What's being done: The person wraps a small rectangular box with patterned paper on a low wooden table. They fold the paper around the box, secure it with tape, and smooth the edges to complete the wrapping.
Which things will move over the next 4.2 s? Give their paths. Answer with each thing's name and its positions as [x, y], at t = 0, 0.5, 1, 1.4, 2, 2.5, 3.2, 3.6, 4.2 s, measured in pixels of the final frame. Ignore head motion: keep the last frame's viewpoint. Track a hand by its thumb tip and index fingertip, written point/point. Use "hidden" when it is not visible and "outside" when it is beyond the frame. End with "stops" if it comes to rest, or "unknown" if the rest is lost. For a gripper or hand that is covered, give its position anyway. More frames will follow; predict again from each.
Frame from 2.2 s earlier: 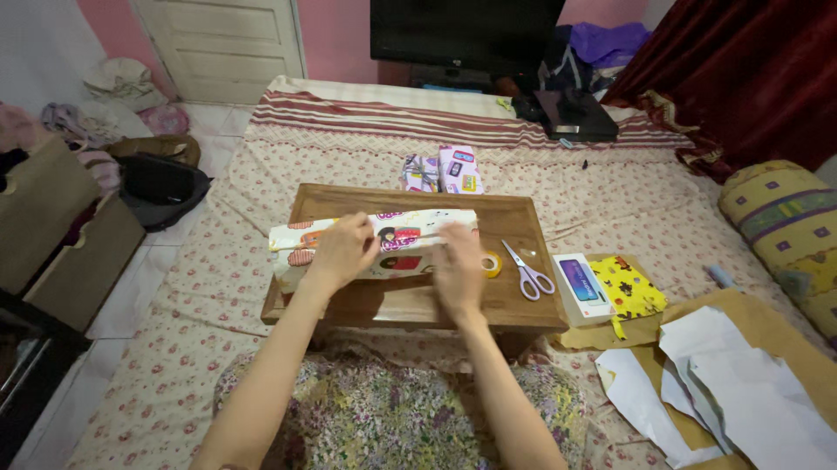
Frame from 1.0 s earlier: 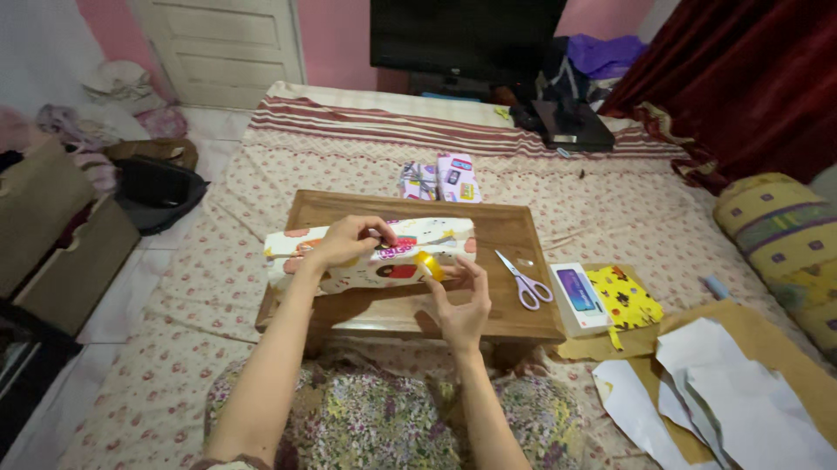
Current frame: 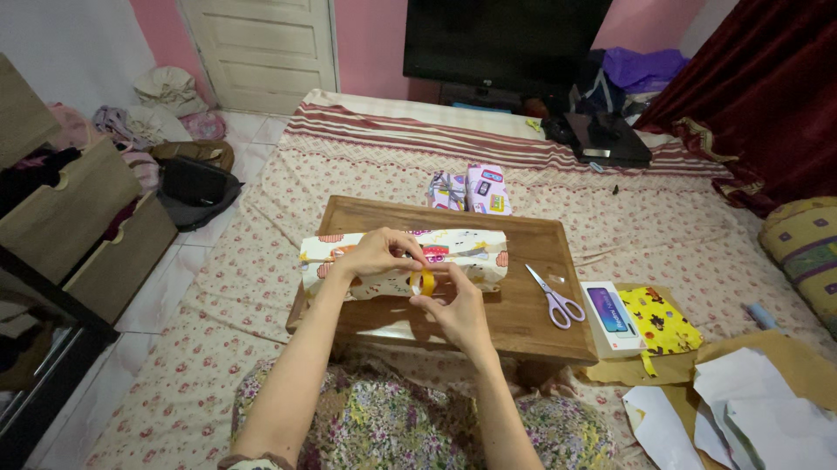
yellow tape roll: [422, 282] [420, 283] [420, 282] [426, 276] [420, 284] [421, 284] [430, 259] hidden hidden
left hand: [418, 269]/[424, 264] [418, 271]/[422, 264] [417, 270]/[420, 262] [417, 268]/[421, 261] [416, 271]/[419, 263] [418, 270]/[421, 263] [416, 257]/[429, 248] [414, 246]/[417, 245] [415, 243]/[412, 244]
right hand: [413, 299]/[424, 267] [416, 301]/[433, 280] [417, 301]/[433, 266] [433, 288]/[435, 274] [435, 289]/[432, 277] [435, 283]/[438, 280] [439, 253]/[437, 246] [426, 245]/[425, 237] [419, 241]/[423, 233]

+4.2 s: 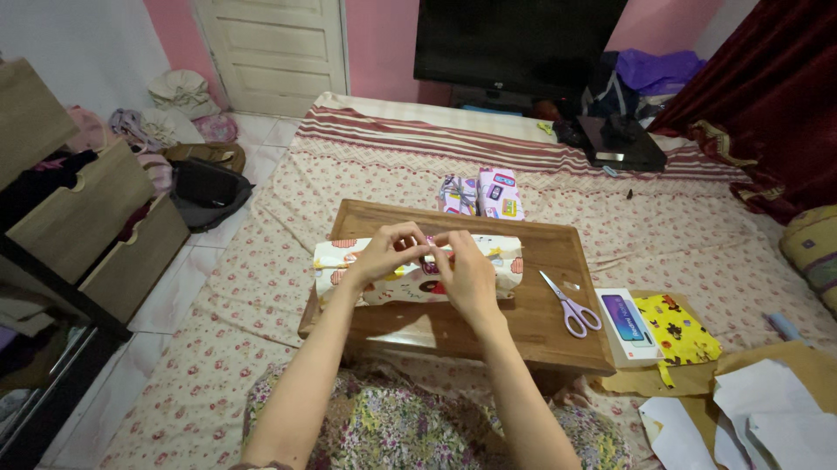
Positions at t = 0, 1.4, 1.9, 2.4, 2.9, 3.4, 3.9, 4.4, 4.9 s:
yellow tape roll: hidden [428, 284] [431, 288] [432, 288] [422, 280] [425, 307] [410, 292] [419, 301] [418, 304]
left hand: [428, 250]/[425, 251] [423, 255]/[419, 252] [417, 273]/[432, 262] [412, 283]/[422, 244] [421, 285]/[417, 276] [427, 286]/[430, 280] [409, 274]/[423, 272] [422, 286]/[424, 278] [422, 288]/[427, 280]
right hand: [433, 248]/[437, 240] [421, 291]/[437, 287] [423, 294]/[437, 289] [424, 299]/[437, 292] [425, 306]/[430, 280] [434, 283]/[425, 249] [447, 277]/[428, 240] [506, 268]/[514, 238] [574, 331]/[592, 331]

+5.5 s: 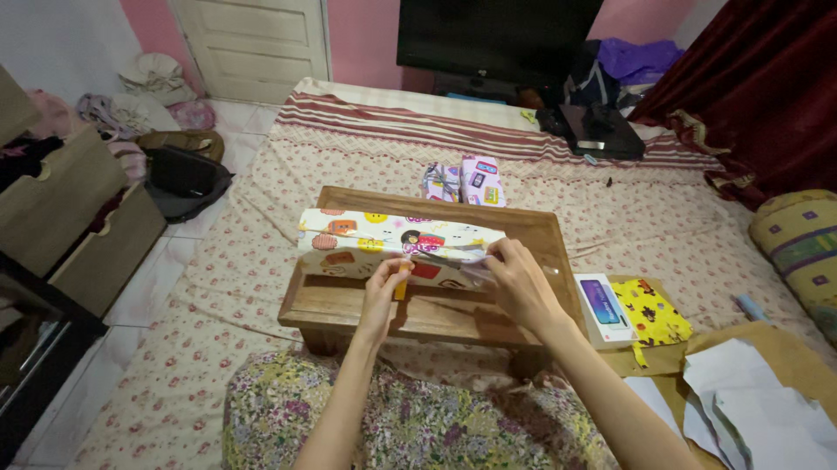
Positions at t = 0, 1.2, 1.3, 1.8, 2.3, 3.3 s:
yellow tape roll: [400, 289] [415, 312] [453, 322] [486, 311] [515, 301] [515, 301]
lilac-handled scissors: [481, 268] [531, 299] [564, 311] [555, 310] [553, 301] [553, 301]
left hand: [404, 272]/[410, 265] [424, 317]/[420, 305] [461, 330]/[459, 314] [533, 327]/[535, 288] [436, 261]/[427, 228] [380, 250]/[350, 215]
right hand: [486, 283]/[486, 265] [540, 319]/[548, 306] [560, 336]/[580, 326] [559, 325]/[572, 322] [439, 244]/[437, 219] [424, 235]/[455, 214]

